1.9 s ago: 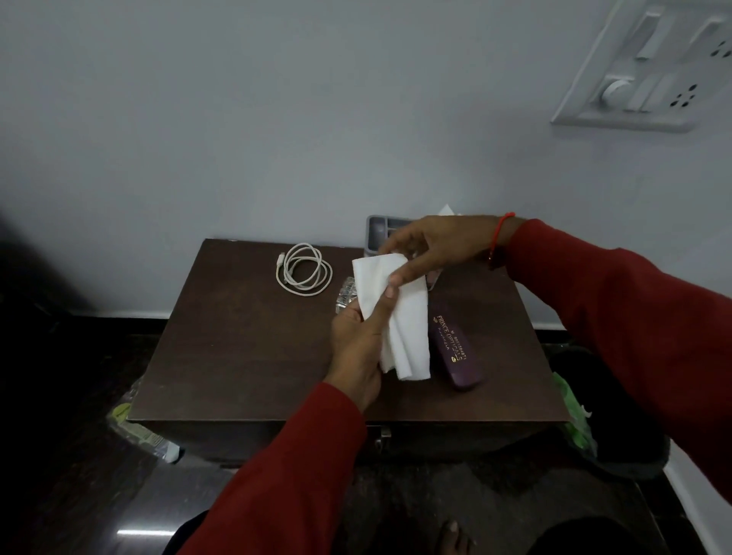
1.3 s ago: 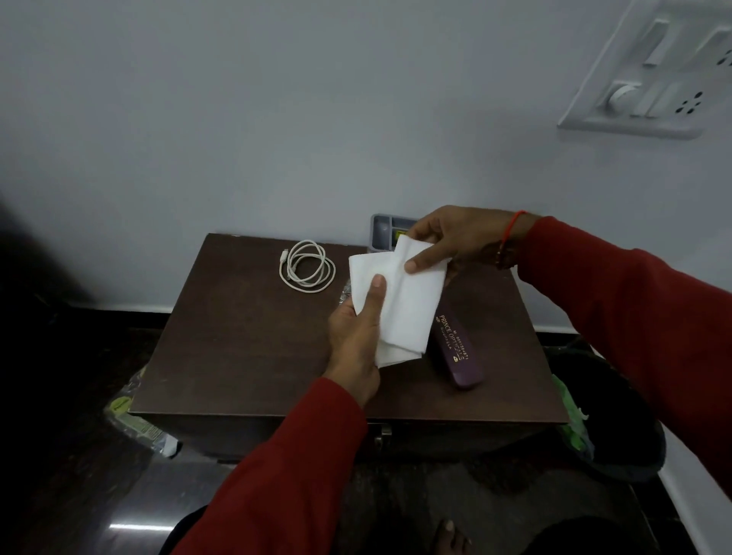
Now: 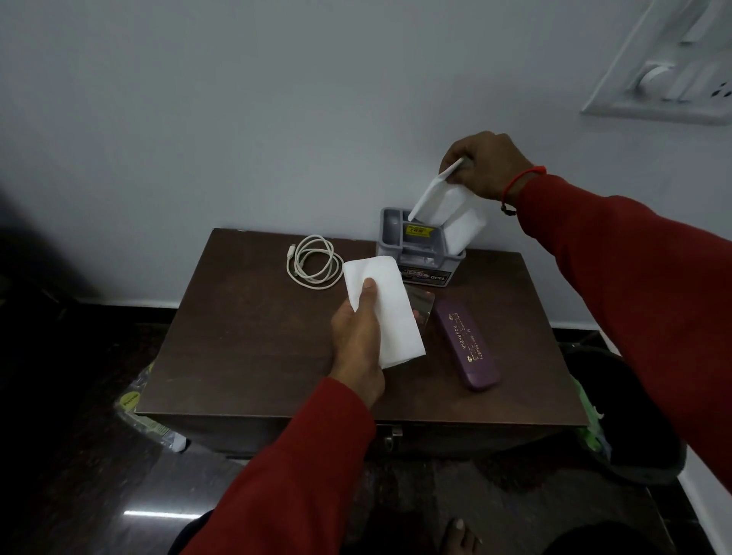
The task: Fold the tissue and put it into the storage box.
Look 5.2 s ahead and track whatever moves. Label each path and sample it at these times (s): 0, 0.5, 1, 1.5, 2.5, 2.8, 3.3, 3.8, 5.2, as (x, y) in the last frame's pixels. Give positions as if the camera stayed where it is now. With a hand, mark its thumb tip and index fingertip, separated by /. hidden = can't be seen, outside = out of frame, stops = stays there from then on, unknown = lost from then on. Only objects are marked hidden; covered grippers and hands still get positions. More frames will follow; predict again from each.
folded white tissue: (438, 198) (420, 202) (432, 205) (426, 204) (419, 205) (427, 207) (427, 214) (425, 204) hidden
folded white tissue: (388, 310) (388, 312) (391, 313) (389, 313) (391, 313) (391, 312) (389, 312) (389, 312) (408, 262)
clear drinking glass: (419, 304) (419, 304) (420, 304) (419, 304) (420, 305) (420, 304) (419, 304) (419, 304) (368, 293)
left hand: (374, 281)/(384, 286) (375, 282)/(385, 287) (380, 285)/(387, 287) (378, 284)/(385, 287) (379, 286)/(383, 287) (380, 286)/(385, 288) (379, 285)/(384, 288) (380, 285)/(386, 290) (408, 285)/(415, 285)
right hand: (452, 174)/(445, 170) (423, 202)/(420, 196) (433, 201)/(427, 193) (427, 197)/(422, 186) (426, 194)/(411, 188) (418, 209)/(422, 198) (415, 201)/(418, 203) (420, 208)/(419, 183) (404, 239)/(403, 233)

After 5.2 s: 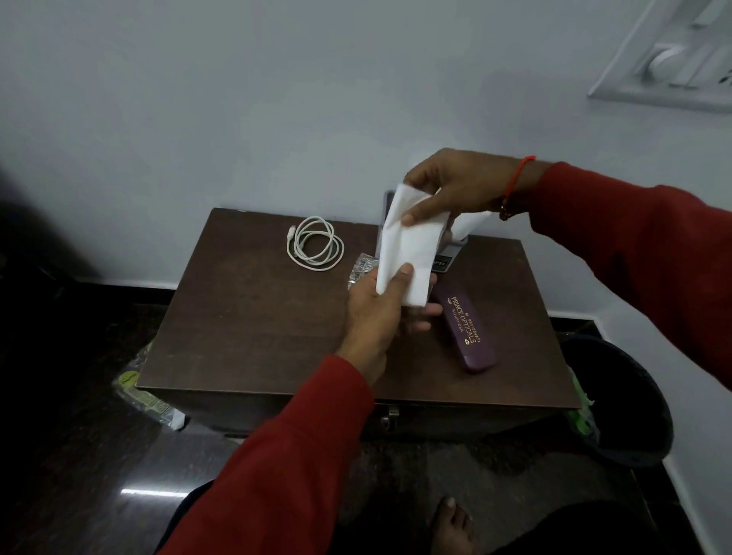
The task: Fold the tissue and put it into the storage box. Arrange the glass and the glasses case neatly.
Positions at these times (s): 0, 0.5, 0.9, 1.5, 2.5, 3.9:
folded white tissue: (409, 244) (418, 181) (415, 185) (403, 198) stops
clear drinking glass: (368, 274) (395, 284) (393, 283) (393, 283) (400, 289) (534, 258)
left hand: (409, 266)/(415, 267) (393, 263)/(406, 264) (389, 264)/(403, 263) (388, 262)/(402, 262) (376, 266)/(389, 262) (399, 279)/(408, 274)
right hand: (406, 221)/(404, 215) (444, 163)/(448, 162) (434, 162)/(438, 147) (404, 174)/(410, 167) (439, 304)/(465, 279) (529, 255)/(560, 206)

